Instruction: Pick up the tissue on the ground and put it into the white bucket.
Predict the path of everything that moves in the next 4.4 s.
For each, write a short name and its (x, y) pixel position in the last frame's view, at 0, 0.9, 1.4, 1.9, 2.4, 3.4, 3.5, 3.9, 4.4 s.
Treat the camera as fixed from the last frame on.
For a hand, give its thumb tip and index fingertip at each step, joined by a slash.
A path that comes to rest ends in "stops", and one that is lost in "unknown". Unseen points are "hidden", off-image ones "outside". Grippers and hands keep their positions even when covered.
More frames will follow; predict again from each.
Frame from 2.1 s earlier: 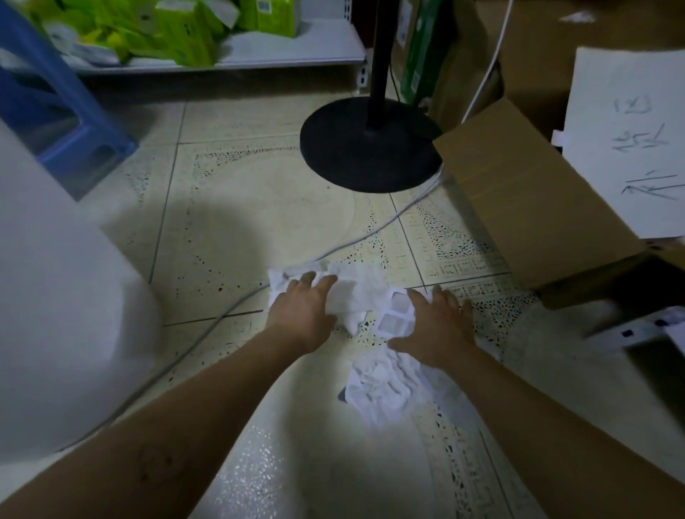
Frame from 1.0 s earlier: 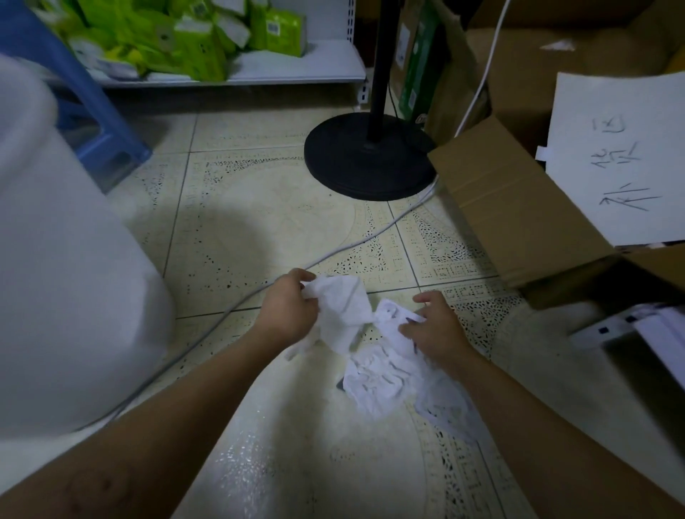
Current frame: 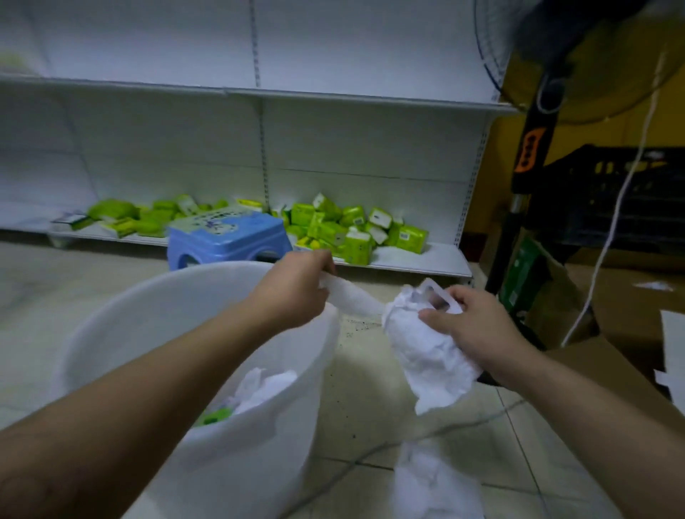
white tissue with white plastic frame: (428, 348) (234, 394) stops
thin white tissue: outside outside outside outside outside (509, 456) (490, 410) (321, 296) hidden
small white tissue piece: hidden hidden hidden hidden hidden (445, 413) (433, 387) (276, 310) hidden
left hand: (325, 284)/(335, 271) (337, 354)/(338, 311) outside/(491, 483) outside outside (451, 397)/(448, 384) (437, 371)/(435, 358) (273, 291)/(258, 307) (340, 344)/(336, 308)
right hand: (421, 310)/(426, 306) (341, 358)/(354, 289) outside/(528, 474) outside outside (495, 452)/(490, 435) (473, 411)/(470, 392) (312, 302)/(308, 299) (339, 342)/(344, 293)

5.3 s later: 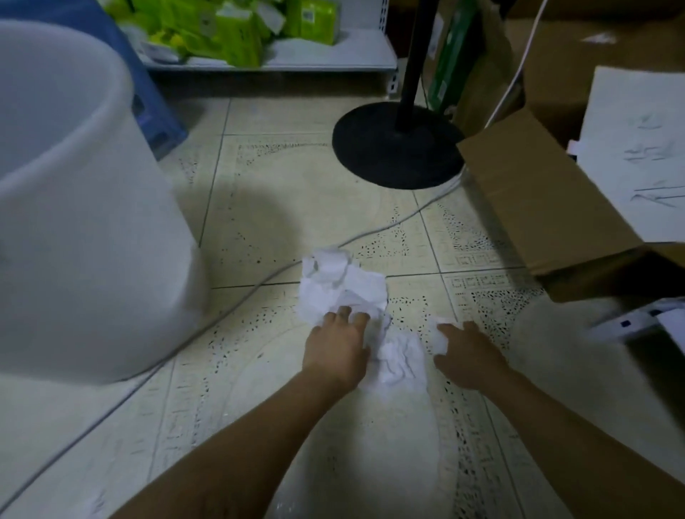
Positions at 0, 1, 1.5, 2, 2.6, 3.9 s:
crumpled white tissue wad: (400, 361) (400, 361) (400, 361) (400, 361) (400, 361) (415, 356)
gray plastic grid piece: (362, 310) (355, 275) (217, 48) outside hidden hidden
small white tissue piece: (440, 335) (421, 292) outside outside hidden hidden
left hand: (367, 345)/(366, 309) (343, 279)/(324, 291) (168, 14)/(183, 24) outside (270, 179)/(272, 122) (373, 337)/(368, 343)
right hand: (432, 355)/(436, 320) (431, 302)/(424, 276) (243, 21)/(260, 19) outside/(18, 62) (307, 152)/(315, 83) (431, 365)/(429, 362)

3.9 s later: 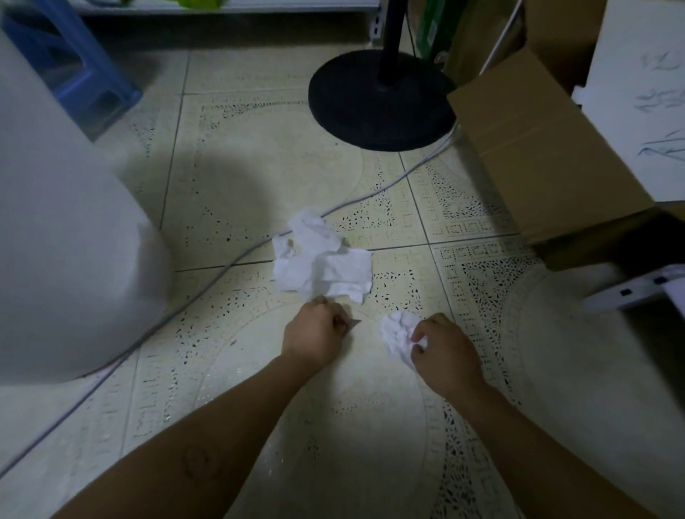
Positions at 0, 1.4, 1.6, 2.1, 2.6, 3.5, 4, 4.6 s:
large flat white tissue: (321, 265) (321, 265) (321, 265) (321, 265) (321, 265) (321, 265) (307, 279) (300, 265)
crumpled white tissue wad: (401, 335) outside outside outside hidden hidden hidden hidden
small gray scrap: (352, 323) outside outside hidden hidden hidden hidden hidden
left hand: (354, 318)/(350, 324) outside outside outside (153, 104)/(160, 27) (299, 305)/(290, 259) (266, 290)/(262, 287) (223, 263)/(223, 262)
right hand: (417, 345)/(415, 341) outside outside outside (217, 110)/(240, 16) (322, 269)/(314, 213) (317, 259)/(321, 265) (318, 240)/(308, 235)

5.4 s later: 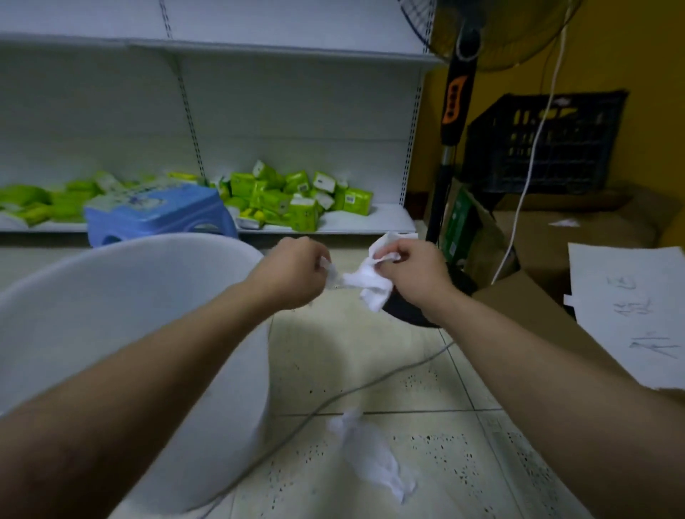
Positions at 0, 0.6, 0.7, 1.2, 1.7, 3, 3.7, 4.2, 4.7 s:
large flat white tissue: (371, 276) (194, 304) (168, 361) stops
torn white tissue strip: (372, 455) (372, 455) (372, 455) (372, 455) (372, 455) (380, 420) (401, 270) (206, 253) (157, 288)
left hand: (318, 260)/(328, 265) (163, 321)/(171, 304) (179, 309)/(185, 288) (317, 315)/(317, 283) (326, 371)/(327, 344) (360, 422)/(350, 422) (361, 257)/(360, 255) (150, 265)/(159, 265) (123, 319)/(126, 302)
right hand: (382, 263)/(371, 261) (205, 318)/(192, 312) (208, 313)/(204, 312) (350, 349)/(351, 304) (381, 410)/(379, 364) (388, 399)/(382, 396) (418, 259)/(416, 260) (222, 256)/(215, 252) (167, 301)/(173, 278)

